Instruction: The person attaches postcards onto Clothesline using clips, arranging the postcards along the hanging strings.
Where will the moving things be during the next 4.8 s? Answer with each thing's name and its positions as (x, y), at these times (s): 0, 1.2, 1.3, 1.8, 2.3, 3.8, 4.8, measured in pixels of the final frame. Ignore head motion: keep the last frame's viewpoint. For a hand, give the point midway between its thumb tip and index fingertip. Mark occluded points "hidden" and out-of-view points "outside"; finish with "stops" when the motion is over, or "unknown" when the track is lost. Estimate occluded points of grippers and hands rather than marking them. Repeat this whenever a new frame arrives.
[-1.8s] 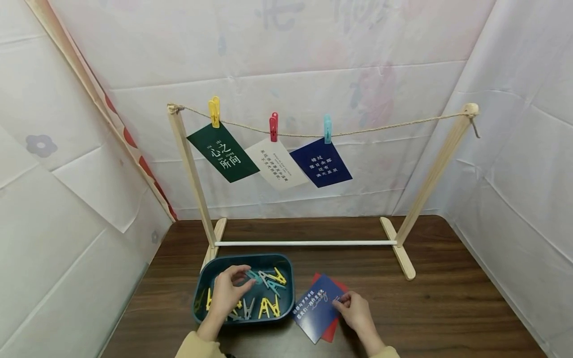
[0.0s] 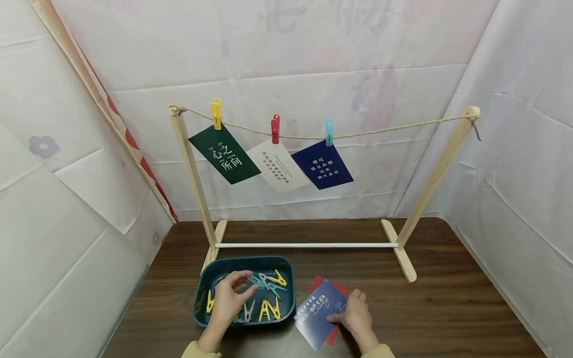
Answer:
blue postcard with white text and cursive script: (321, 313) (329, 303) (330, 301) (335, 289) (342, 280) (359, 266) (372, 232)
light blue clothespin: (257, 281) (258, 279) (259, 279) (266, 278) (281, 275) (314, 248) (335, 197)
left hand: (247, 282) (249, 280) (249, 280) (257, 278) (272, 275) (307, 246) (330, 194)
right hand: (333, 312) (343, 296) (344, 294) (344, 288) (352, 280) (365, 255) (378, 220)

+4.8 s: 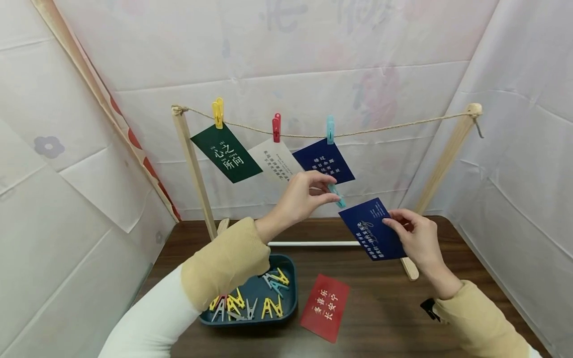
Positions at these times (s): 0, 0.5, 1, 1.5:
blue postcard with white text and cursive script: (373, 230) (378, 213) (379, 196) (380, 180)
light blue clothespin: (337, 195) (344, 174) (351, 154) (358, 136)
left hand: (331, 192) (339, 169) (348, 149) (356, 129)
right hand: (380, 218) (385, 202) (386, 185) (387, 168)

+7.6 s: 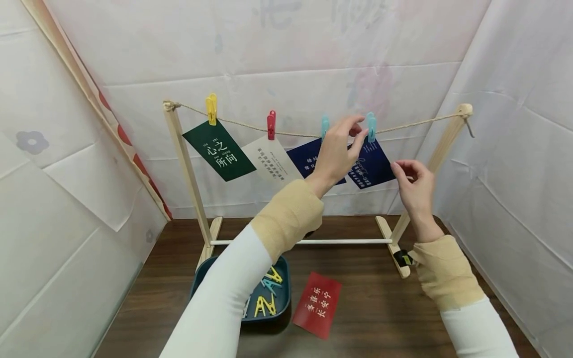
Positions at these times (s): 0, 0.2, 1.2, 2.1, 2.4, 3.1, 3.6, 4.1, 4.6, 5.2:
left hand: (359, 123) (355, 130) (325, 180) (277, 227) (267, 239) (258, 276) (253, 296) (247, 303) (238, 307) (238, 308)
right hand: (388, 163) (386, 170) (358, 218) (323, 253) (312, 262) (289, 279) (282, 285) stops

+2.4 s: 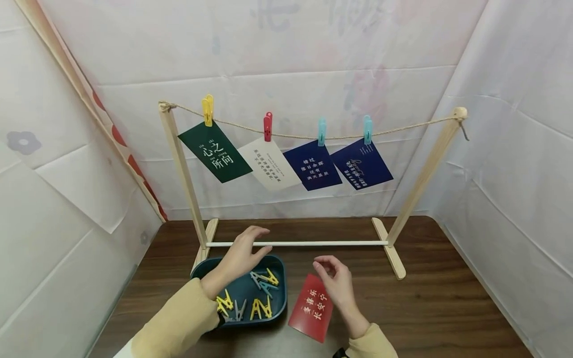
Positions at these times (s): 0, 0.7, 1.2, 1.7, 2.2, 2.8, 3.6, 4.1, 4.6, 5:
grey clothespin: (239, 310) (239, 310) (239, 310) (239, 310) (241, 309) (241, 310) (242, 311) (244, 310) (248, 307) (250, 305)
left hand: (263, 240) (254, 277) (249, 298) (243, 305) (234, 308) (234, 309) (231, 309) (231, 310) (234, 308) (239, 304)
right hand: (308, 264) (285, 280) (279, 287) stops

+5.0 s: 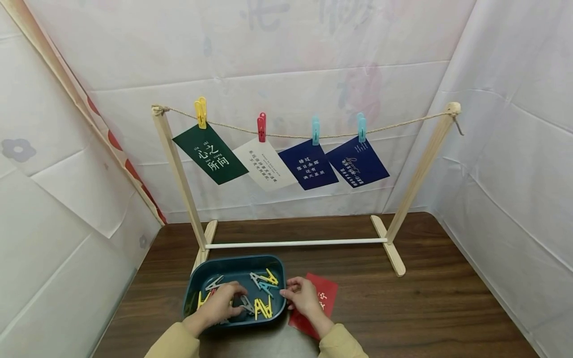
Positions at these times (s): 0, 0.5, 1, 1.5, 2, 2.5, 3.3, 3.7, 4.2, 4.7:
red postcard with white text: (313, 307) (313, 307) (313, 307) (313, 307) (313, 307) (313, 307) (313, 308) (314, 307) (316, 302) (329, 288)
grey clothespin: (247, 305) (250, 305) (250, 303) (250, 300) (253, 296) (254, 296) (257, 299) (259, 298) (262, 291) (274, 281)
left hand: (239, 306) (242, 306) (245, 302) (243, 298) (244, 293) (244, 295) (247, 297) (249, 297) (252, 290) (265, 280)
right hand: (275, 290) (275, 290) (283, 290) (310, 289) (320, 292) (319, 297) (321, 298) (320, 295) (327, 289) (336, 285)

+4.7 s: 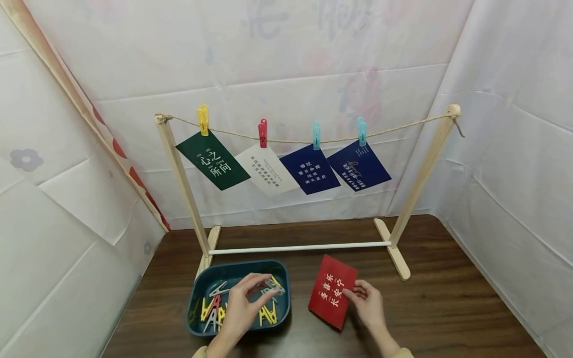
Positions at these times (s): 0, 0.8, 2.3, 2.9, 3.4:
red postcard with white text: (333, 292) (358, 287) (388, 237) (397, 218) (403, 202)
grey clothespin: (277, 285) (302, 264) (364, 192) (378, 159) (389, 141)
left hand: (268, 285) (297, 263) (363, 188) (380, 152) (394, 134)
right hand: (340, 289) (365, 278) (395, 225) (403, 205) (409, 187)

